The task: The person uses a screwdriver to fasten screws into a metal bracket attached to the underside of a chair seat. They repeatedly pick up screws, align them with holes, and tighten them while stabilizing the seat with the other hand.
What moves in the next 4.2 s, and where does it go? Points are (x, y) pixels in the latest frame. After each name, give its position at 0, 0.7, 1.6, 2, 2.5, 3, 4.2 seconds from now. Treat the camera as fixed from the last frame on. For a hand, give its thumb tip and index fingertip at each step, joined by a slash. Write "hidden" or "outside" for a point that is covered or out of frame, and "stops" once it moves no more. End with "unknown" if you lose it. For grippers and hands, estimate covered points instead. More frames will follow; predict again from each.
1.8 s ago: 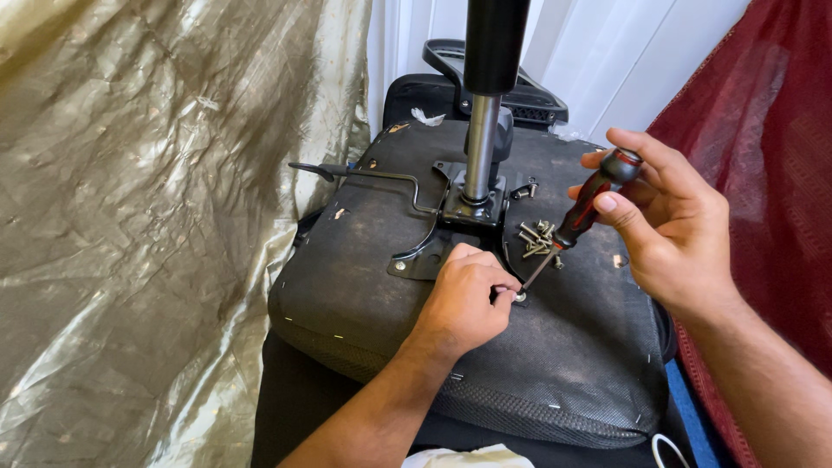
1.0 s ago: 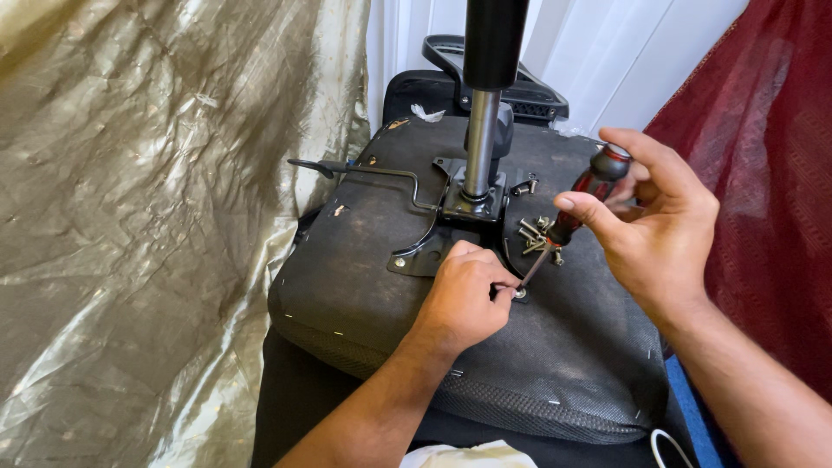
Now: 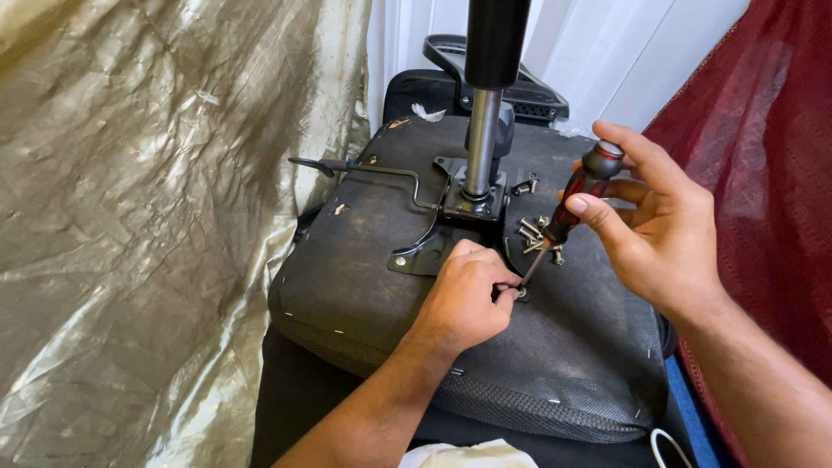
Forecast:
right hand: (572, 204)/(598, 128) (571, 208)/(592, 135) (594, 200)/(625, 134) (578, 209)/(603, 130) (576, 215)/(593, 124) (588, 217)/(615, 137) (606, 210)/(628, 137)

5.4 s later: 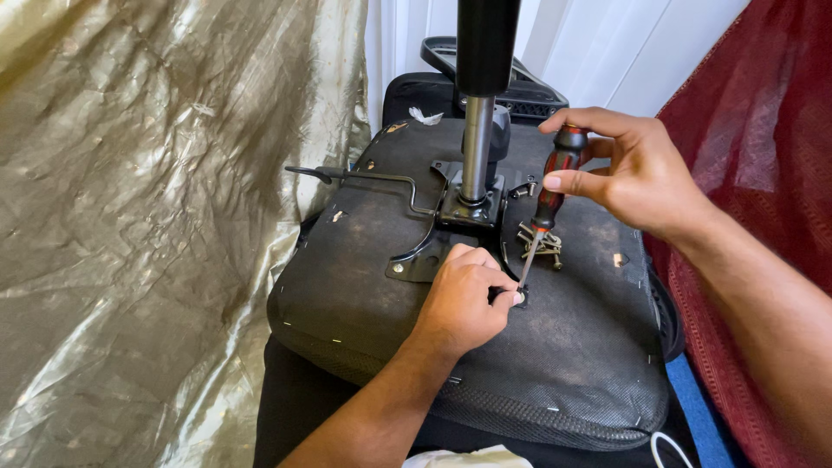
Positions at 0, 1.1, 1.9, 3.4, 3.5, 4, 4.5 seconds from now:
red and black screwdriver: (549, 205) (558, 214) (565, 217) (547, 218) (547, 217) (560, 217) (562, 214)
right hand: (545, 184)/(542, 136) (548, 190)/(558, 127) (559, 198)/(575, 133) (555, 196)/(542, 147) (552, 194)/(544, 148) (548, 188)/(566, 142) (564, 182)/(576, 135)

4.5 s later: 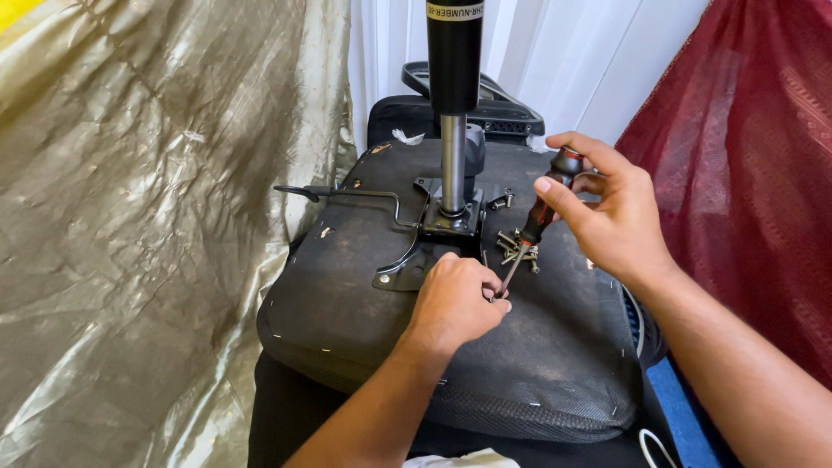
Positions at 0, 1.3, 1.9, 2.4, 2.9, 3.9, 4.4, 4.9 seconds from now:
right hand: (538, 189)/(547, 145) (536, 193)/(556, 152) (546, 198)/(538, 137) (537, 197)/(549, 152) (548, 190)/(528, 138) (531, 203)/(538, 156) (555, 190)/(536, 147) (553, 191)/(541, 147)

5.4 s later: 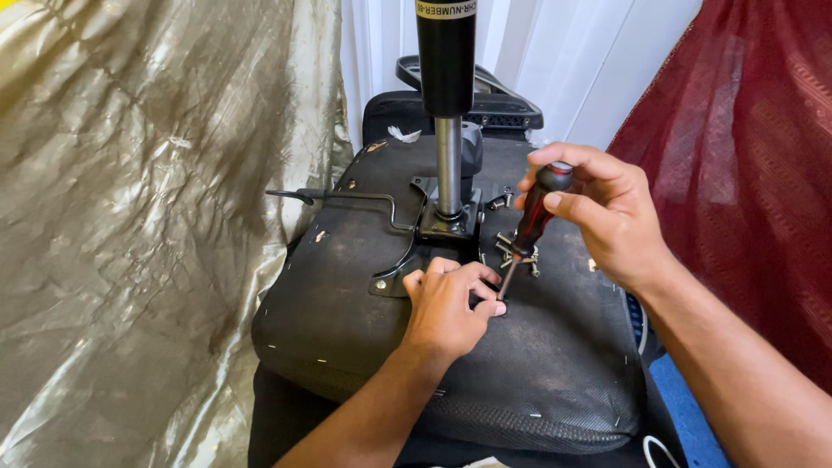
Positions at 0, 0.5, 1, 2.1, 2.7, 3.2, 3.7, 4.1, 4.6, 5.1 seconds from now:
red and black screwdriver: (530, 227) (539, 217) (601, 217) (661, 319) (657, 334) (650, 338) (642, 342) (637, 345) (636, 268) (636, 207)
black chair seat with bracket and gas lift: (451, 279) (451, 279) (451, 279) (467, 279) (459, 274) (473, 278) (467, 276) (451, 267) (440, 266) (449, 260)
silver screw with washer: (499, 306) (503, 334) stops
left hand: (501, 307)/(495, 282) (484, 311)/(473, 268) (328, 303)/(298, 280) (305, 307)/(270, 307) (313, 293)/(308, 291) (329, 321)/(292, 323) (321, 306)/(281, 303) (310, 268)/(280, 257) (305, 265)/(264, 240) (408, 347)/(353, 306)
right hand: (550, 203)/(536, 161) (567, 180)/(552, 138) (621, 153)/(617, 129) (586, 237)/(605, 249) (573, 242)/(567, 273) (574, 227)/(572, 254) (575, 227)/(577, 254) (579, 247)/(610, 227) (560, 253)/(584, 230) (563, 205)/(584, 164)

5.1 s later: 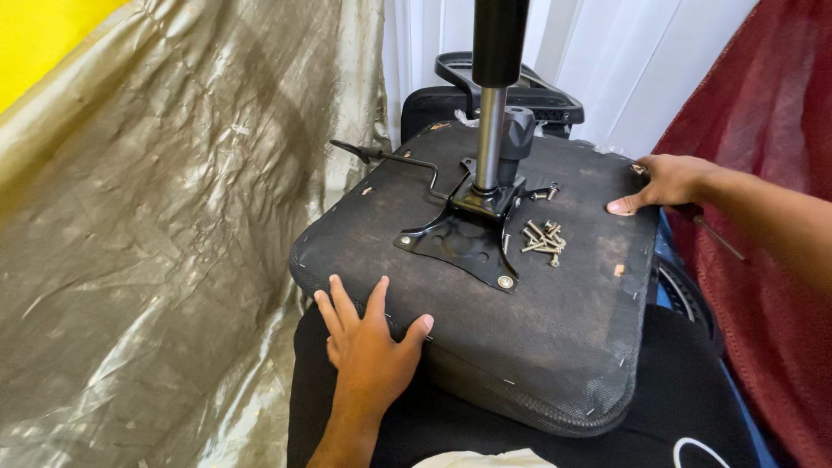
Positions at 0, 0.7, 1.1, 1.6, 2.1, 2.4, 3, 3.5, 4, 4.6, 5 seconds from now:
red and black screwdriver: (695, 218) (727, 255) (750, 321) (781, 292) (760, 327) (769, 354) (777, 373) (790, 398) (797, 415) (801, 409) (715, 251)
black chair seat with bracket and gas lift: (481, 251) (483, 251) (491, 260) (496, 264) (482, 260) (476, 252) (485, 266) (489, 267) (488, 267) (477, 261) (477, 261)
left hand: (428, 325)/(382, 281) (383, 287)/(371, 244) (355, 252)/(348, 220) (370, 266)/(323, 240) (348, 252)/(314, 227) (343, 241)/(313, 219) (341, 257)/(298, 226) (343, 256)/(310, 228) (345, 257)/(319, 229) (501, 303)/(495, 289) (504, 291)/(504, 284)
right hand: (611, 210)/(642, 169) (628, 249)/(681, 198) (632, 297)/(706, 246) (667, 257)/(688, 257) (648, 276)/(680, 281) (643, 299)/(678, 297) (653, 324)/(683, 324) (656, 336)/(696, 337) (663, 351)/(703, 363) (669, 345)/(738, 353) (728, 175)/(734, 177)

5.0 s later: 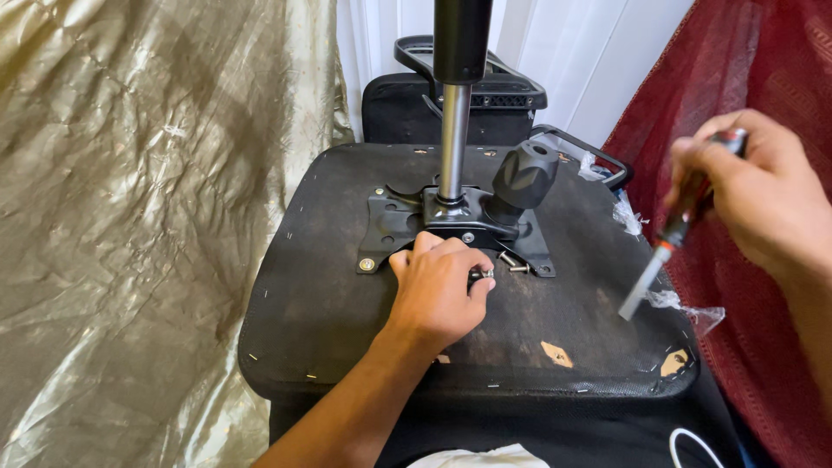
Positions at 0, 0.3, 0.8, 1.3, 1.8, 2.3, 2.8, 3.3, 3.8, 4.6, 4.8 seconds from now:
red and black screwdriver: (680, 221) (626, 207) (613, 206) (565, 201) (600, 201) (681, 172) (663, 187) (656, 189) (653, 188) stops
silver screw with washer: (485, 274) (508, 254) (514, 260) (513, 259) (531, 249) (544, 253) (535, 257) (532, 259) (540, 259) (538, 265) (540, 268)
left hand: (489, 286)/(487, 278) (513, 263)/(511, 254) (516, 266)/(519, 256) (513, 265)/(520, 252) (535, 249)/(539, 239) (543, 249)/(558, 238) (540, 252)/(547, 245) (538, 260)/(542, 252) (542, 257)/(549, 249) (544, 267)/(547, 252) (544, 270)/(550, 249)
right hand: (686, 147)/(691, 149) (648, 144)/(673, 143) (625, 149)/(653, 146) (552, 153)/(572, 140) (600, 164)/(616, 146) (720, 118)/(738, 104) (681, 133)/(696, 120) (675, 136)/(687, 122) (670, 137)/(682, 122) stops

